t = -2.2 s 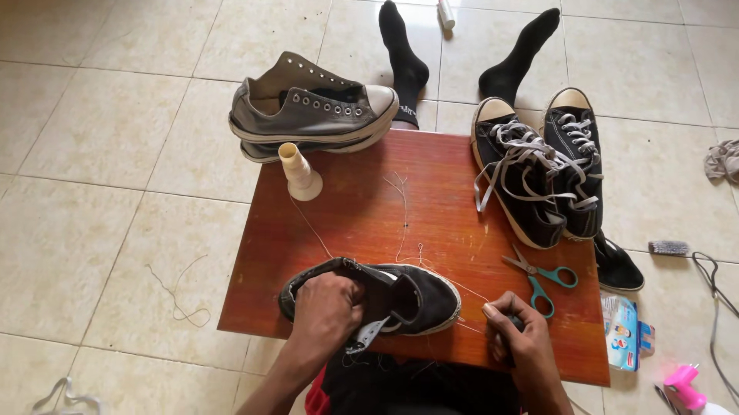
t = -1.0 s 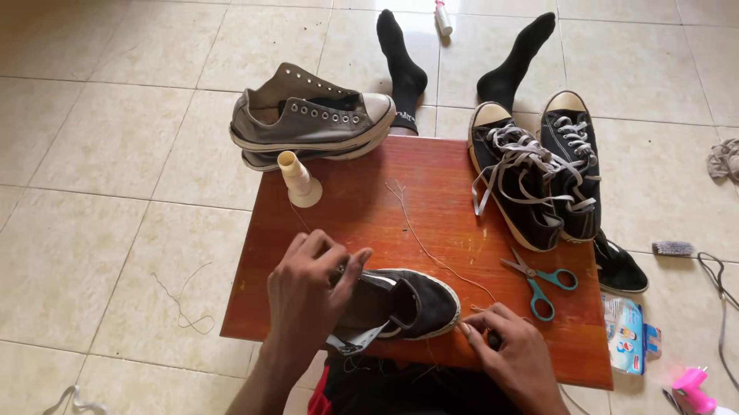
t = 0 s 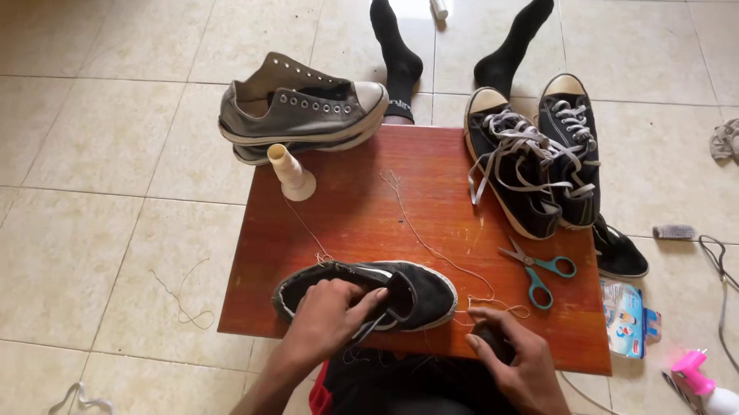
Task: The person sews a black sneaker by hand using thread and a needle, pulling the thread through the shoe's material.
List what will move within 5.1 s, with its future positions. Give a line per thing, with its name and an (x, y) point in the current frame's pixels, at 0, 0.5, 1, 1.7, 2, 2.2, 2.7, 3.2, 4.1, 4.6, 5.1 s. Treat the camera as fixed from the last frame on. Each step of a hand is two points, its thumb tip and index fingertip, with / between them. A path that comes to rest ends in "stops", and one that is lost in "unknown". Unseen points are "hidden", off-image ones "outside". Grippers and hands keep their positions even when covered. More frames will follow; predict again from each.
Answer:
black-handled sewing awl: (491, 339) (487, 344) (487, 343) (481, 326) (476, 320) (473, 321) (463, 323) (475, 324) (470, 327) (472, 330) (474, 332)
left hand: (388, 291)/(346, 322) (400, 291)/(384, 314) (401, 292)/(393, 306) (407, 303)/(411, 316) (409, 301)/(397, 318) (410, 304)/(418, 314) (403, 304)/(412, 305) (378, 298)/(370, 306) (379, 314)/(373, 327) (390, 326)/(385, 332) (389, 323)/(400, 314)
right hand: (469, 339)/(468, 315) (462, 341)/(462, 324) (463, 339)/(461, 322) (462, 323)/(468, 326) (460, 319)/(462, 320) (451, 316)/(458, 322) (445, 324)/(456, 321) (458, 321)/(461, 317) (450, 325)/(455, 322) (454, 327)/(459, 324) (450, 328)/(462, 316)

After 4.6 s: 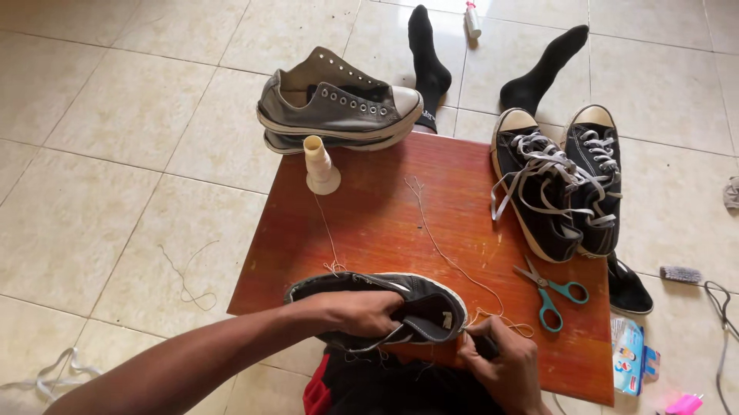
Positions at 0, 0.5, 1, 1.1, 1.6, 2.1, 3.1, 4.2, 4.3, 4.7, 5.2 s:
cream sewing thread: (462, 272) (462, 272) (462, 272) (462, 272) (462, 275) (473, 322) (462, 273) stops
left hand: (406, 330)/(400, 336) (407, 327)/(415, 320) (406, 324)/(411, 314) (406, 322)/(409, 313) (412, 331)/(416, 316) (421, 333)/(417, 317) (402, 319)/(409, 321) (402, 327)/(394, 326) (401, 328)/(394, 327) (400, 325)/(399, 332) (394, 321)/(393, 336)
right hand: (466, 340)/(472, 338) (464, 340)/(476, 330) (463, 335)/(466, 334) (463, 333)/(466, 334) (475, 329)/(484, 338) (492, 317)/(497, 328) (465, 334)/(470, 337) (467, 331)/(474, 338) (467, 331)/(475, 338) (468, 330)/(475, 338) (480, 320)/(480, 329)

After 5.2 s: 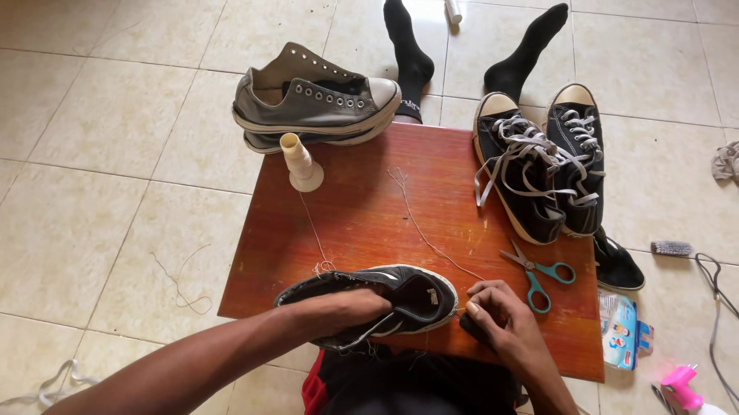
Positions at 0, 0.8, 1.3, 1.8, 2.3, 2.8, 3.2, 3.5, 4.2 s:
left hand: (385, 314)/(385, 328) (357, 295)/(338, 308) (349, 304)/(350, 315) (375, 326)/(345, 323) (355, 342)/(351, 343) (374, 315)/(376, 316) (386, 316)/(390, 309) (380, 313)/(385, 308) (385, 312)/(380, 320)
right hand: (470, 307)/(470, 315) (495, 314)/(495, 308) (462, 323)/(475, 313) (465, 323)/(470, 313) (448, 314)/(459, 298) (463, 326)/(467, 307) (464, 327)/(465, 308) (462, 325)/(464, 313) (461, 327)/(476, 318)

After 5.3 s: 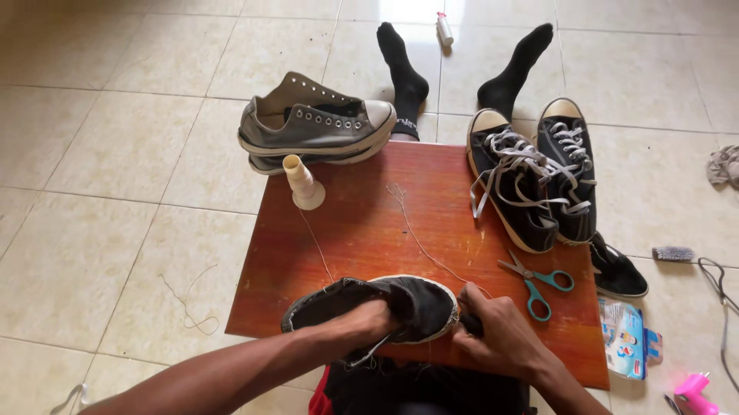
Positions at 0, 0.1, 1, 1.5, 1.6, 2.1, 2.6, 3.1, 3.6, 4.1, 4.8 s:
black-handled sewing awl: (470, 320) (471, 320) (464, 325) (464, 328) (463, 331) (471, 326) (501, 327) (507, 355) (502, 347) (514, 337) (531, 344)
cream sewing thread: (445, 267) (445, 267) (445, 267) (445, 267) (445, 267) (445, 267) (474, 316) stops
left hand: (410, 323)/(402, 331) (413, 322)/(405, 332) (402, 328)/(388, 331) (380, 321)/(372, 333) (381, 322)/(382, 323) (387, 317)/(372, 334) (388, 315)/(379, 333) (384, 319)/(364, 322) (391, 312)/(370, 318) (388, 307)/(373, 310) (391, 303)/(377, 304)
right hand: (460, 331)/(467, 316) (459, 331)/(468, 316) (454, 328)/(465, 312) (460, 335)/(460, 322) (458, 338)/(458, 324) (461, 327)/(479, 324) (465, 331)/(514, 325) (467, 364)/(484, 349) (468, 341)/(471, 348) (488, 329)/(487, 341) (514, 327)/(506, 333)

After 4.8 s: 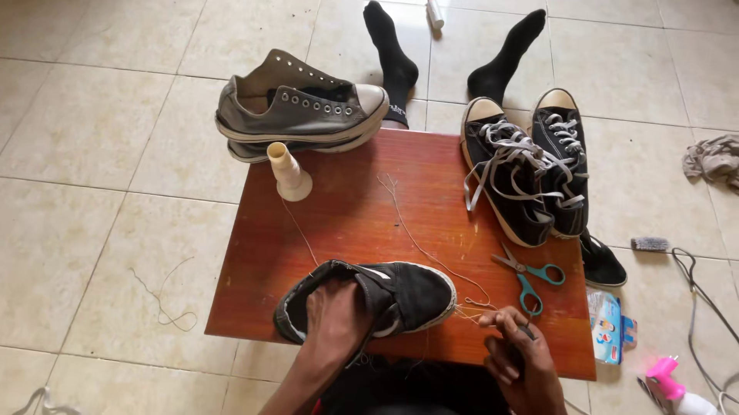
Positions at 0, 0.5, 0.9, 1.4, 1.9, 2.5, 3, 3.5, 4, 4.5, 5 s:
black sneaker with white side stripe: (376, 299) (376, 296) (378, 298) (384, 296) (392, 298) (384, 293) (378, 294) (370, 302) (348, 306) stops
black-handled sewing awl: (522, 335) (538, 343) (553, 359) (544, 342) (500, 366) (485, 348) (481, 333) (550, 341) (578, 301) (579, 298) (534, 271)
cream sewing thread: (469, 314) (479, 314) (486, 317) (482, 316) (483, 307) (483, 307) (469, 303) (477, 329) (484, 307) (510, 284) (473, 261)
left hand: (381, 296)/(366, 296) (382, 295)/(369, 291) (381, 297)/(368, 293) (386, 298)/(373, 302) (407, 282)/(345, 300) (406, 267)/(342, 287) (404, 269)/(341, 291) (407, 288)/(352, 309) (380, 289)/(351, 291) (498, 278)/(505, 269) (454, 275)/(443, 186)
right hand: (506, 319)/(497, 325) (531, 323)/(521, 328) (545, 332)/(540, 338) (508, 335)/(517, 324) (464, 382)/(465, 323) (449, 364)/(465, 298) (445, 334)/(455, 330) (506, 342)/(525, 354) (548, 303)/(553, 308) (544, 296)/(543, 301) (500, 262)/(507, 272)

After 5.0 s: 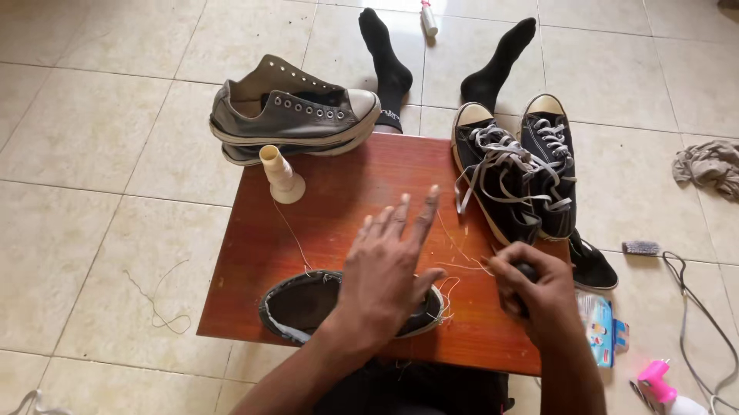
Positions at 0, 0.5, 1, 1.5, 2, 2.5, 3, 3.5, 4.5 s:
black sneaker with white side stripe: (329, 304) (369, 300) (370, 304) (372, 303) (372, 304) (371, 299) stops
black-handled sewing awl: (524, 273) (475, 320) (482, 322) (482, 318) (484, 313) stops
cream sewing thread: (464, 263) (459, 270) (459, 277) (462, 276) (457, 276) (461, 278) (466, 276) (460, 275) (459, 277)
left hand: (446, 277)/(435, 189) (358, 301)/(352, 302) (377, 299)/(369, 308) (373, 298)/(358, 307) (372, 308)/(357, 316) (377, 309)/(363, 308) (338, 283)/(334, 306) (327, 262)/(313, 248) (372, 311)/(354, 316)
right hand: (491, 264)/(498, 274) (435, 310)/(449, 297) (451, 312)/(453, 318) (459, 306)/(458, 314) (461, 301)/(460, 306) (461, 297)/(463, 305) stops

